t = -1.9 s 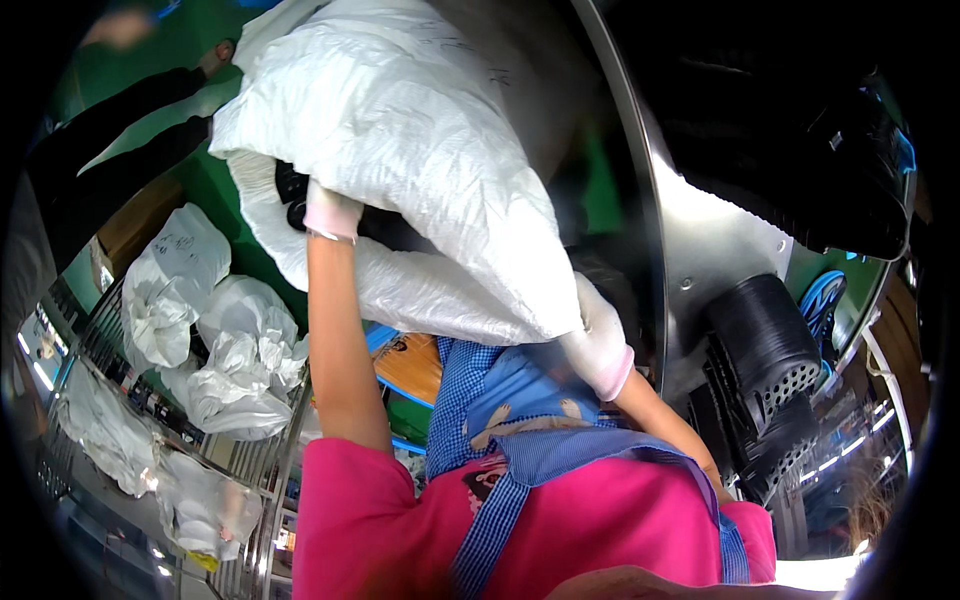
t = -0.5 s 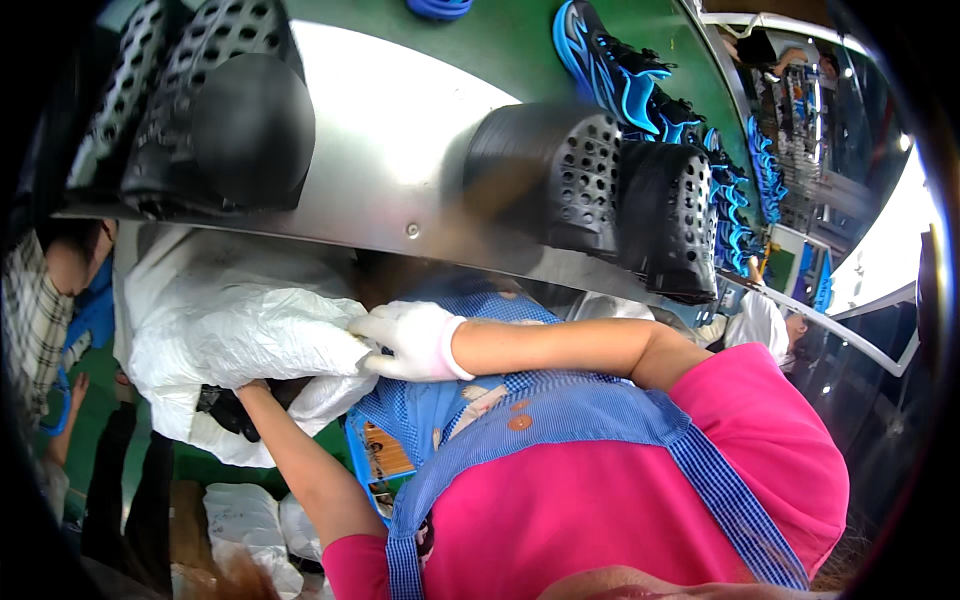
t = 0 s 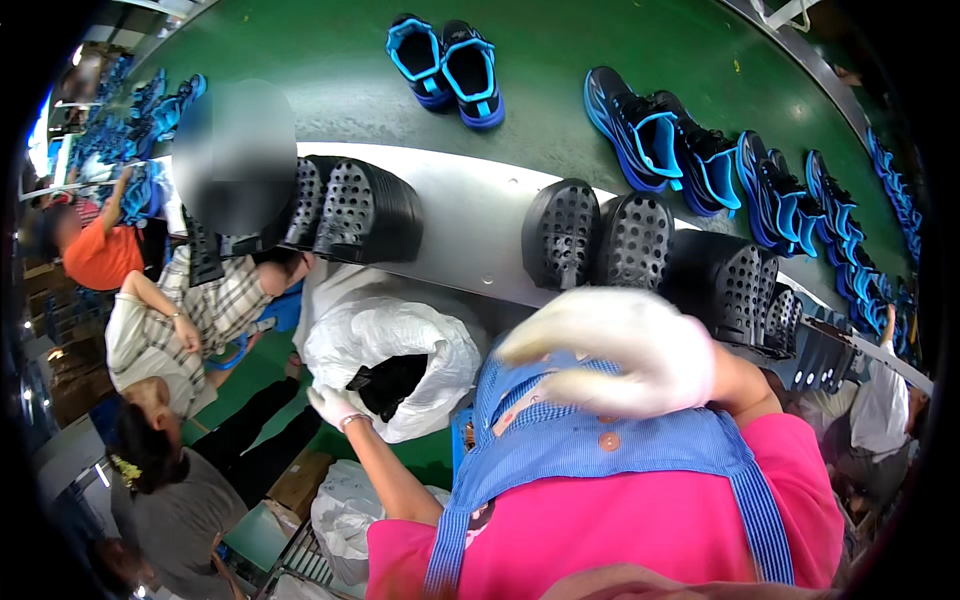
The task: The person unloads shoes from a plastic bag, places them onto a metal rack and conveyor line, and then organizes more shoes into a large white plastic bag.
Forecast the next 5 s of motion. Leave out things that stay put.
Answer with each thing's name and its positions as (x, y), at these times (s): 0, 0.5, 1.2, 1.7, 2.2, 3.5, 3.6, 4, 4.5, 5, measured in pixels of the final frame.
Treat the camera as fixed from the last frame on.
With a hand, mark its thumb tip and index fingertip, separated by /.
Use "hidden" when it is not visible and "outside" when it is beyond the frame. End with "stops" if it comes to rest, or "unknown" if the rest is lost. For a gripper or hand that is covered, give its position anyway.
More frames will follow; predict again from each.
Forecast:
white woven plastic bag: (390, 357) (343, 330) stops
black and blue sneaker: (630, 132) (634, 122) (604, 90) (577, 75) (577, 75) (577, 75) (577, 75) (577, 75) (577, 75) (571, 80)
black and blue sneaker: (699, 154) (702, 119) (656, 136) (594, 108) stops
black and blue sneaker: (768, 192) (768, 192) (692, 136) (669, 119) stops
black and blue sneaker: (799, 206) (799, 206) (737, 176) (718, 172) stops
black perforated shoe insert: (567, 232) (567, 232) (567, 232) (567, 232) (576, 234) (556, 157) (556, 142) (574, 114) (577, 102) (596, 106)
left hand: (320, 383)/(309, 383) (389, 87)/(373, 83) (625, 153)/(604, 139) (535, 171)/(535, 169) (576, 290)/(580, 256) (545, 112)/(561, 84) (547, 105)/(552, 85) (565, 63)/(577, 76) (555, 48)/(570, 60) (573, 135)/(573, 123)
right hand: (556, 380)/(523, 345) (673, 163)/(672, 155) (691, 183)/(696, 185) (632, 295)/(645, 259) (627, 314)/(638, 273) (617, 187)/(629, 181) (588, 195)/(623, 171) (580, 149)/(617, 155) (580, 125)/(614, 139) (605, 115)/(622, 126)

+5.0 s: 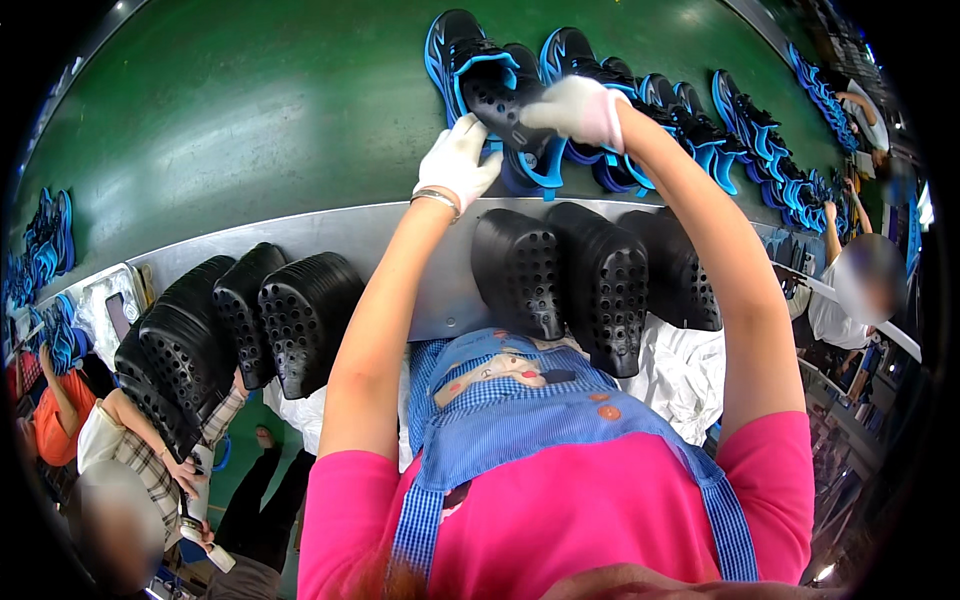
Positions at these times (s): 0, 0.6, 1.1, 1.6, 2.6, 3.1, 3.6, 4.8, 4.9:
black and blue sneaker: (465, 72) (444, 68) (432, 74) (416, 113) (375, 114) stops
black and blue sneaker: (534, 157) (534, 157) (534, 157) (534, 157) (534, 157) (534, 157) (534, 157) (466, 81) (443, 90)
black perforated shoe insert: (617, 307) (617, 307) (617, 307) (617, 307) (642, 320) (571, 251) (499, 156) hidden hidden
left hand: (487, 146)/(482, 130) (486, 146)/(479, 137) (479, 144)/(466, 137) (427, 166)/(413, 135) (562, 242)/(552, 210) (576, 269)/(583, 201) (485, 161)/(496, 158) (493, 168)/(487, 159) (483, 172)/(477, 161)
right hand: (523, 121)/(539, 122) (450, 90)/(468, 90) (443, 88)/(458, 83) (626, 355)/(639, 313) (648, 367)/(670, 313) (625, 335)/(638, 263) (545, 190)/(570, 179) (460, 111)/(459, 108) (443, 116)/(447, 113)

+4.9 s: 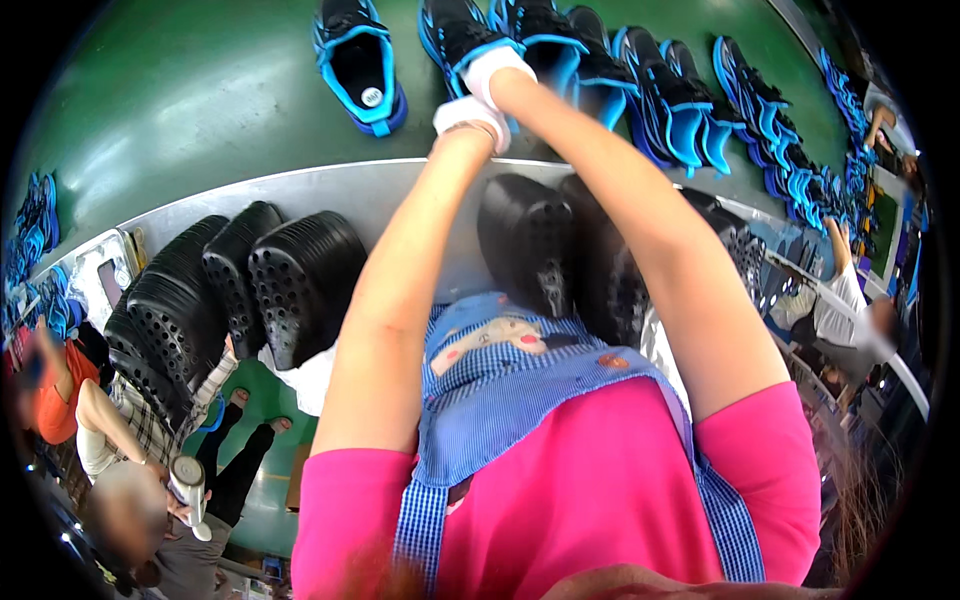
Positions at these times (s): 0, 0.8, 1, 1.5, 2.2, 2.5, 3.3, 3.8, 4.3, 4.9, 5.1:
black and blue sneaker: (458, 45) (442, 62) stops
black and blue sneaker: (540, 42) (540, 42) (540, 42) (540, 42) (540, 42) (540, 42) (504, 26) (491, 28) (503, 31) (540, 81) (504, 37)
black perforated shoe insert: (549, 258) (555, 256) (553, 254) (617, 275) (556, 197) (536, 133) (542, 71) hidden hidden hidden hidden
left hand: (495, 133)/(490, 120) (541, 293)/(536, 245) (537, 307)/(539, 256) (549, 330)/(541, 265) (522, 181)/(533, 113) (484, 90)/(511, 92) (521, 103)/(511, 95) (527, 121)/(517, 109) (515, 122)/(509, 113) (521, 150)/(513, 111) (537, 209)/(531, 176)
right hand: (456, 72)/(460, 69) (673, 274)/(677, 233) (659, 276)/(659, 237) (644, 314)/(611, 265) (594, 269)/(604, 200) (557, 205)/(578, 179) (562, 88)/(587, 86) (509, 67)/(511, 64) (489, 62)/(499, 57) (654, 352)/(679, 309) (640, 342)/(668, 298)

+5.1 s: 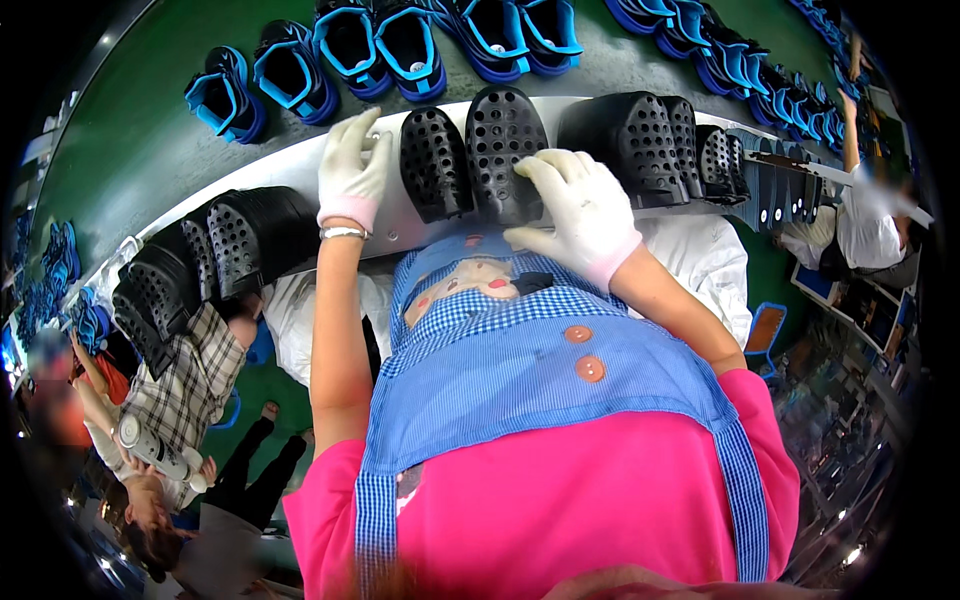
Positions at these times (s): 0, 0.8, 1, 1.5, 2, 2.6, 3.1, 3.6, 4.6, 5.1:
black and blue sneaker: (410, 51) (410, 51) (410, 51) (382, 28) (388, 27) (371, 43) (361, 53) (328, 51) stops
black perforated shoe insert: (507, 153) (389, 110) (367, 76) (405, 58) hidden hidden hidden hidden hidden hidden
black perforated shoe insert: (435, 162) (435, 162) (435, 162) (435, 162) (435, 162) (435, 162) (435, 162) (445, 156) (452, 64) (385, 70)
left hand: (384, 135)/(377, 112) (373, 115)/(432, 83) (362, 86)/(400, 65) (408, 90)/(402, 76) (430, 90)/(425, 87) (409, 104)/(408, 104) (388, 85)/(378, 72) (469, 216)/(459, 177) (494, 158)/(419, 84) (359, 65)/(389, 20)
right hand: (518, 234)/(525, 170) (469, 186)/(449, 103) (413, 123)/(437, 83) (423, 60)/(462, 64) (383, 50)/(404, 48) (379, 70)/(387, 71) (464, 116)/(468, 92) (549, 169)/(544, 141) (545, 86)/(506, 79) (503, 49)/(479, 51)

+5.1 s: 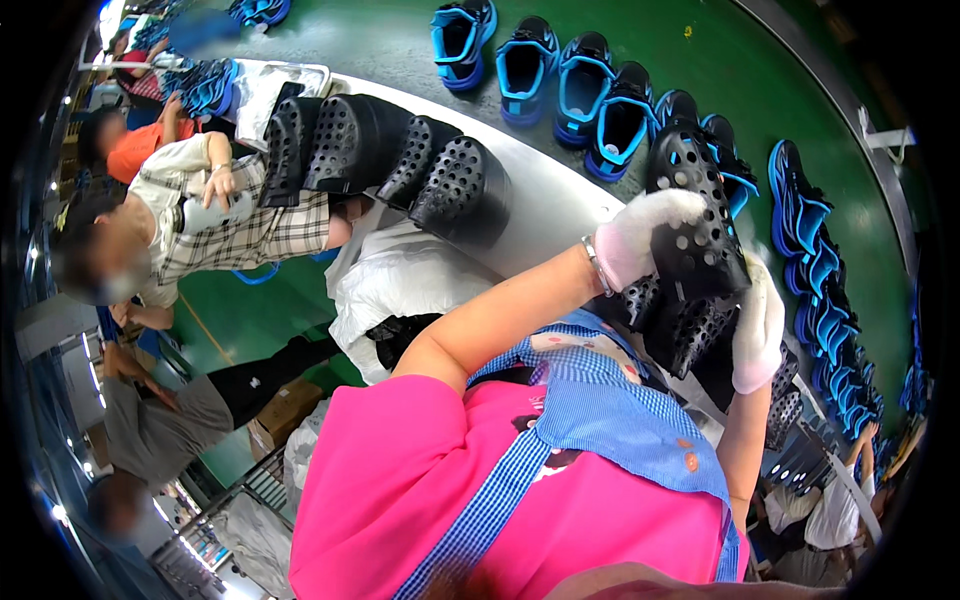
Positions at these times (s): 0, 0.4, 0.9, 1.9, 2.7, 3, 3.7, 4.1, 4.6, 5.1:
black and blue sneaker: (675, 114) (675, 114) (675, 114) (669, 137) (678, 158) (673, 138) stops
black and blue sneaker: (729, 162) (729, 162) (729, 162) (729, 162) (729, 162) (729, 162) (729, 162) (729, 162) (729, 162) (700, 153)
black perforated shoe insert: (694, 213) (675, 189) (683, 193) hidden hidden hidden hidden hidden hidden hidden
black perforated shoe insert: (690, 316) (690, 316) (690, 316) (690, 316) (690, 316) (720, 329) (701, 263) (692, 199) (705, 205) (700, 179)
left hand: (695, 204)/(720, 188) (677, 168)/(687, 174) (676, 161)/(686, 186) (658, 212)/(656, 207) (652, 202)/(660, 176) (658, 255)/(664, 233) (703, 252)/(721, 253) (704, 207)/(704, 185) (720, 198)/(719, 206) (696, 229)/(695, 208)
right hand: (754, 268)/(736, 248) (673, 243)/(701, 231) (695, 211)/(709, 228) (663, 168)/(667, 174) (722, 377)/(743, 349) (680, 391)/(710, 361) (716, 385)/(754, 339) (716, 271)/(736, 264) (727, 234)/(727, 254) (707, 178)/(718, 193)

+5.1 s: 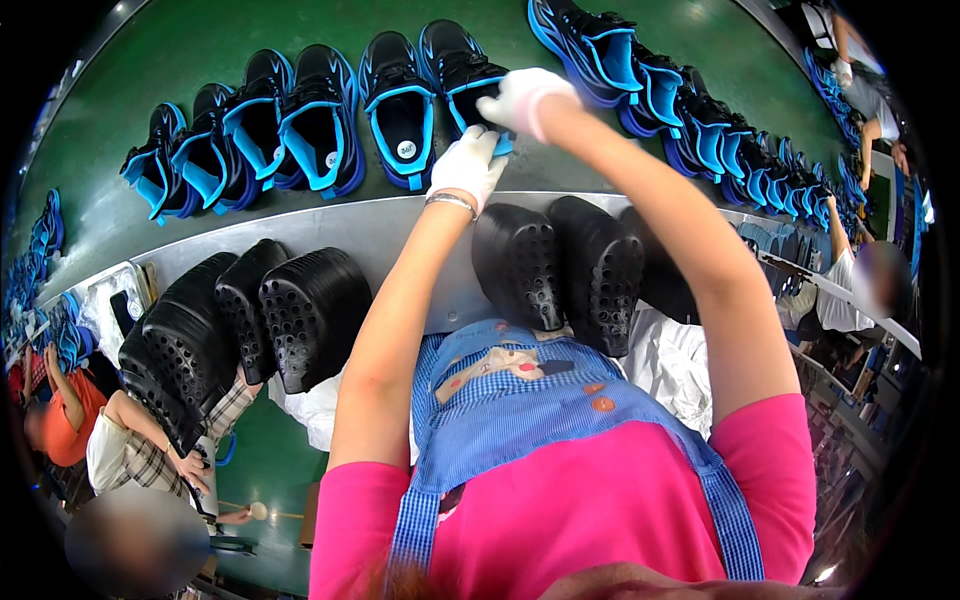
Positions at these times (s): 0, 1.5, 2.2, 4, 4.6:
black and blue sneaker: (462, 78) (405, 88) (369, 86) stops
black and blue sneaker: (585, 51) (585, 51) (569, 36) (533, 143) (533, 143)
black and blue sneaker: (651, 93) (651, 93) (638, 79) (596, 147) (596, 147)
left hand: (506, 161)/(494, 137) (415, 151)/(392, 143) (585, 92)/(589, 69) (503, 245)/(498, 227) (557, 306)/(559, 284)
right hand: (482, 106)/(508, 105) (619, 197)/(614, 179) (693, 296)/(692, 276) (622, 339)/(635, 293) (599, 319)/(604, 289)

